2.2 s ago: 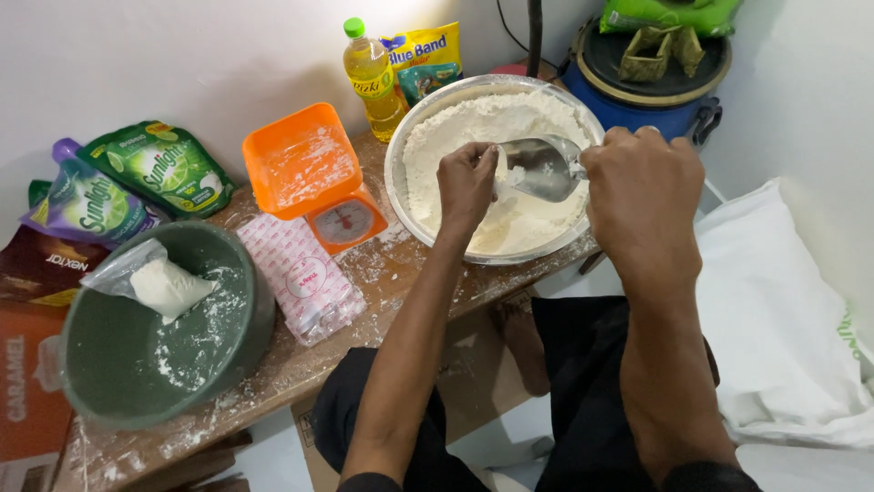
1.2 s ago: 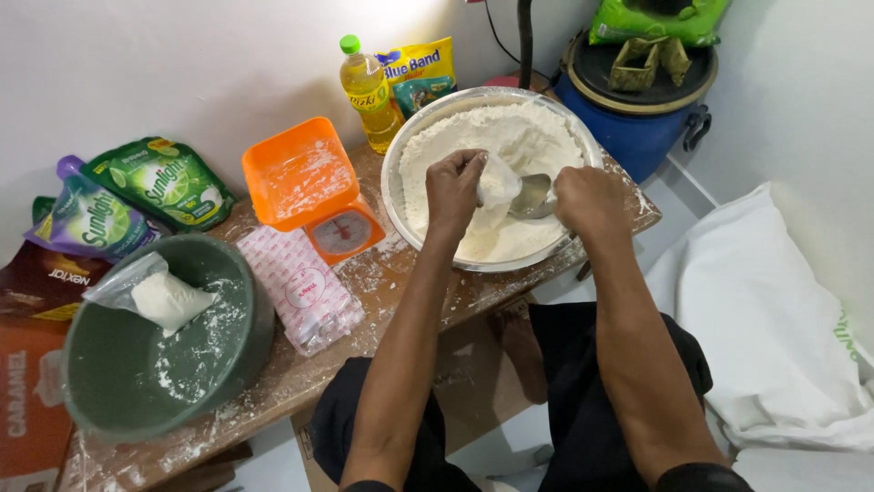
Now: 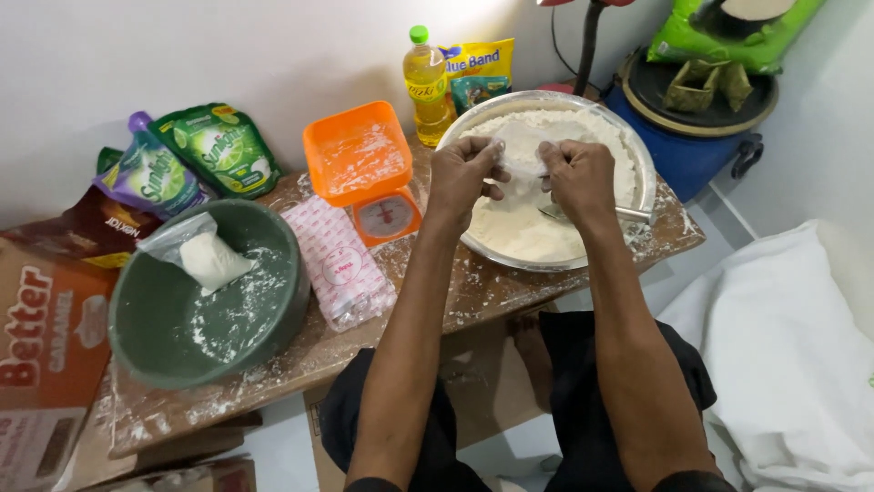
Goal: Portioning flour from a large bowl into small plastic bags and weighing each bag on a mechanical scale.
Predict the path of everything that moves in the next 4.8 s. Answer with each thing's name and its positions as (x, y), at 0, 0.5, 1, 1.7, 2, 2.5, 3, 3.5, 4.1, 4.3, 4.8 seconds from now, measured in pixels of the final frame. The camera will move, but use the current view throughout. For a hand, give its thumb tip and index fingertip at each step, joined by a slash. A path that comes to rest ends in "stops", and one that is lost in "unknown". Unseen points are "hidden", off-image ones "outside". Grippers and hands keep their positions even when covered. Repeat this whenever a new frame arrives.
small clear plastic bag of flour: (522, 175) (454, 144) (338, 125) (335, 133) (335, 133) (335, 133) (335, 133) (335, 133) (338, 126) (337, 124) (336, 116)
left hand: (498, 144)/(498, 146) (414, 118)/(419, 120) (285, 102)/(292, 102) (267, 124)/(272, 124) (261, 175)/(271, 179) (284, 249)/(289, 246) (275, 250)/(285, 245) (274, 204)/(288, 212) (296, 113)/(289, 116) (297, 106)/(305, 118) (286, 100)/(296, 101)
right hand: (545, 145)/(542, 175) (469, 118)/(470, 150) (345, 95)/(353, 121) (341, 113)/(359, 132) (369, 158)/(379, 175) (401, 228)/(406, 239) (399, 219)/(405, 229) (384, 184)/(389, 199) (339, 94)/(357, 125) (335, 105)/(352, 128) (337, 99)/(341, 125)

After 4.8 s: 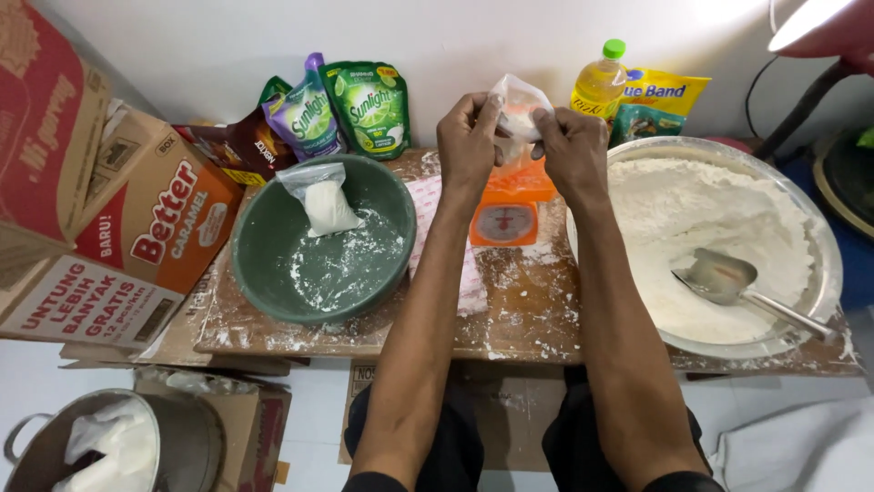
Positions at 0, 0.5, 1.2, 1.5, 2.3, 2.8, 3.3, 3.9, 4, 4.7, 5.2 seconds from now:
metal scoop: (728, 280) (728, 280) (728, 280) (728, 280) (796, 294) (810, 291) (854, 297) (824, 309) (819, 307) (869, 304) (751, 305)
small clear plastic bag of flour: (518, 123) (591, 137) (723, 266) (728, 275) (731, 271) (743, 279) (744, 280) (743, 289) (741, 292) (725, 289) (732, 286)
left hand: (494, 100)/(501, 103) (577, 108)/(586, 116) (744, 243)/(740, 227) (779, 247)/(772, 253) (764, 245)/(758, 253) (772, 251)/(768, 260) (775, 255)/(768, 260) (777, 263)/(769, 269) (770, 265)/(763, 270) (742, 257)/(743, 261) (760, 262)/(758, 265)
right hand: (542, 111)/(532, 139) (637, 124)/(627, 158) (790, 262)/(772, 287) (782, 264)/(773, 289) outside/(857, 341) outside/(865, 329) outside outside outside outside (798, 324)/(795, 329)

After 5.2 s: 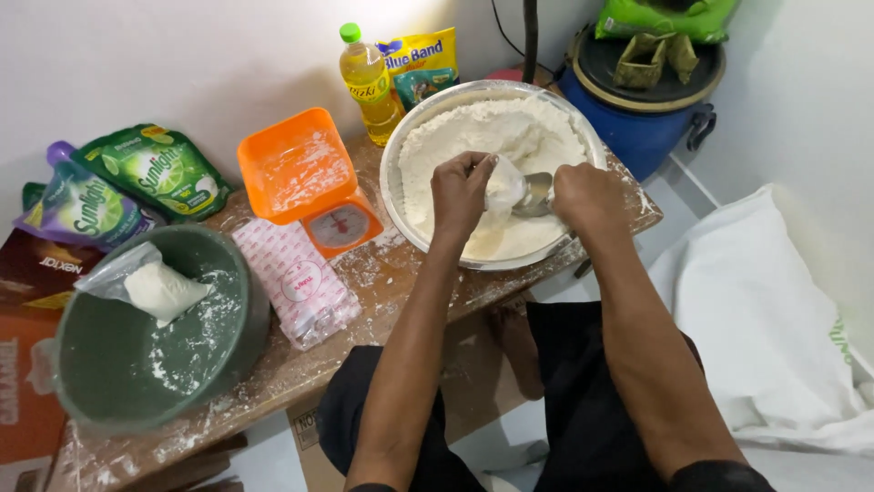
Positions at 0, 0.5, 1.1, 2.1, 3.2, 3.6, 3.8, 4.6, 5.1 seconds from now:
small clear plastic bag of flour: (501, 189) (500, 190) (497, 179) (329, 132) (269, 147) stops
left hand: (492, 162)/(496, 164) (495, 159)/(495, 159) (468, 171)/(460, 158) (264, 109)/(257, 94) (175, 150)/(190, 151) (203, 230)/(212, 233) (216, 261)/(223, 261) (229, 280)/(235, 273) (175, 189)/(188, 191)
right hand: (565, 194)/(568, 199) (503, 181)/(524, 198) (516, 153)/(515, 177) (329, 92)/(342, 128) (276, 111)/(296, 144) (311, 186)/(323, 211) (319, 216)/(334, 243) (341, 233)/(351, 251) (294, 172)/(313, 188)

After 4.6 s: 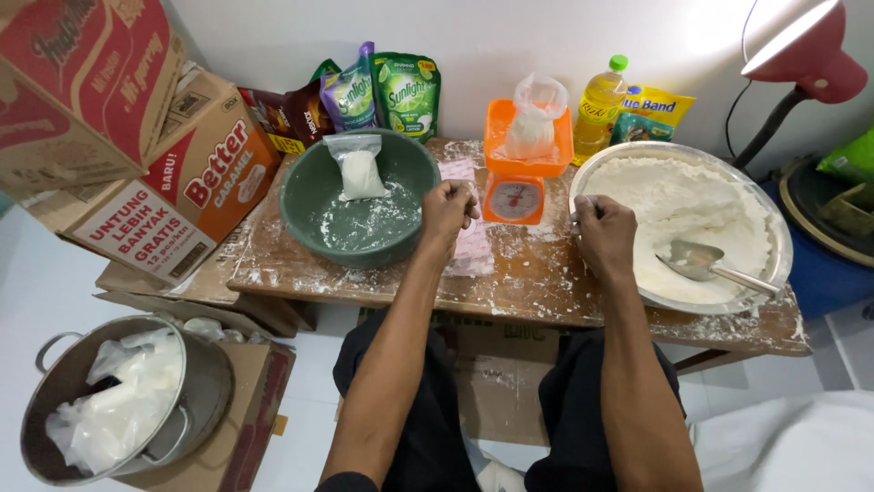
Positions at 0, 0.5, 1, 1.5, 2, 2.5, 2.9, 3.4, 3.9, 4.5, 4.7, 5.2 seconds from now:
metal scoop: (701, 262) (701, 262) (701, 262) (701, 262) (701, 262) (701, 262) (701, 262) (701, 262) (701, 262) (717, 266) (729, 268) (724, 277)
small clear plastic bag of flour: (534, 119) (534, 119) (545, 113) (544, 111) (563, 101) (626, 113) (668, 173) (701, 236) (702, 239) (698, 232) stops
left hand: (467, 190)/(471, 189) (483, 109)/(489, 115) (539, 78)/(528, 86) (532, 80)/(537, 90) (551, 67)/(557, 75) (622, 76)/(625, 85) (676, 134)/(663, 141) (728, 202)/(726, 202) (741, 198)/(733, 203) (730, 195)/(725, 202) stops
right hand: (578, 201)/(572, 219) (565, 140)/(566, 160) (574, 86)/(568, 120) (563, 95)/(557, 116) (583, 82)/(578, 106) (659, 97)/(646, 123) (724, 147)/(706, 175) (756, 212)/(743, 238) (728, 226)/(753, 257) (760, 289)/(755, 292) (776, 282)/(774, 289) (769, 303)/(771, 303)

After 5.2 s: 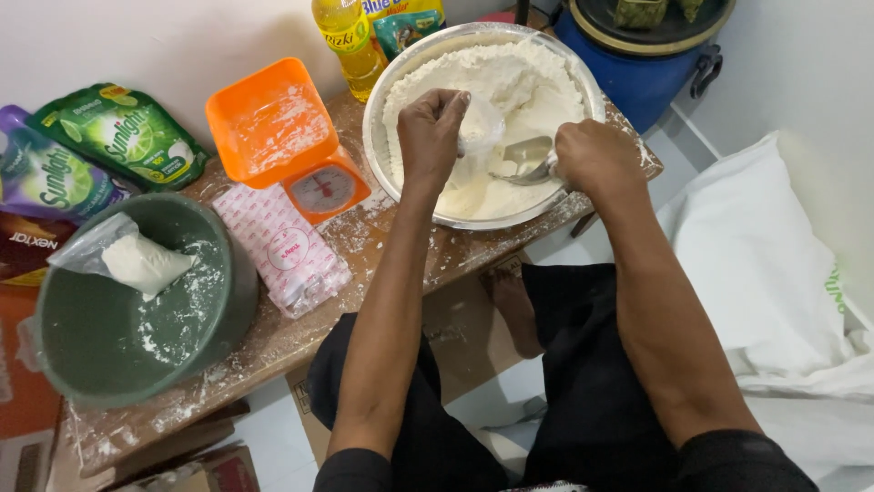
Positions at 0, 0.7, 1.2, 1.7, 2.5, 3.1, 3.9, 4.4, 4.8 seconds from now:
metal scoop: (533, 160) (572, 132) (574, 127) (531, 119) (516, 108) (548, 139) (516, 156) stops
small clear plastic bag of flour: (477, 137) (494, 136) (501, 140) (496, 136) (484, 134) (498, 142) (493, 143) (483, 127) (474, 128)
left hand: (466, 96)/(469, 106) (480, 101)/(484, 113) (489, 106)/(493, 117) (476, 111)/(482, 114) (469, 115)/(476, 115) (476, 114)/(481, 113) (487, 147)/(473, 127) (450, 111)/(456, 100) (438, 96)/(442, 93)
right hand: (573, 172)/(577, 169) (613, 153)/(631, 166) (611, 154)/(642, 135) (559, 106)/(573, 125) (548, 90)/(564, 125) (588, 131)/(584, 140) (507, 129)/(519, 148) (501, 105)/(514, 128) (486, 88)/(504, 118)

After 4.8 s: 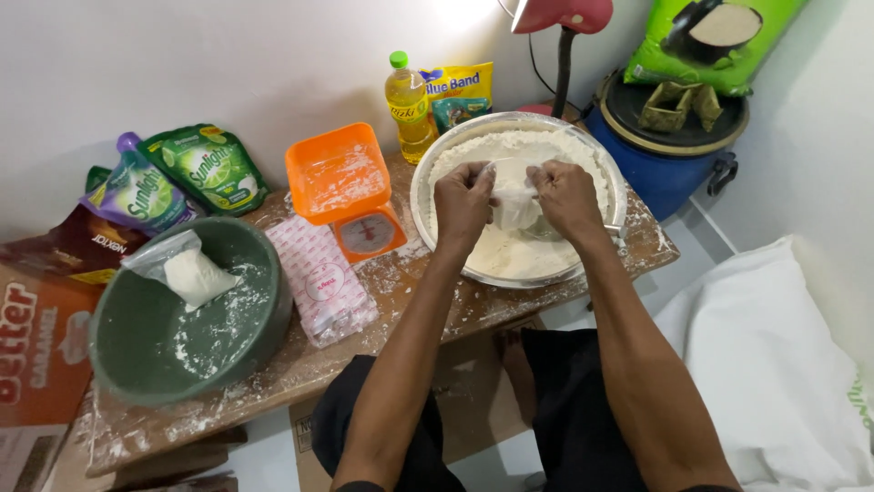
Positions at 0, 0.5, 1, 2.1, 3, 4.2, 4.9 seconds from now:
small clear plastic bag of flour: (515, 200) (481, 188) (405, 162) (323, 157) stops
left hand: (488, 170)/(491, 168) (445, 155)/(448, 156) (345, 136)/(353, 137) (247, 132)/(265, 149) (245, 276)/(253, 270) (255, 277)/(275, 278) (249, 153)/(252, 156)
right hand: (528, 169)/(540, 194) (495, 159)/(504, 188) (418, 134)/(416, 156) (308, 130)/(332, 149) (382, 234)/(390, 234) (390, 243)/(390, 253) (326, 133)/(331, 155)

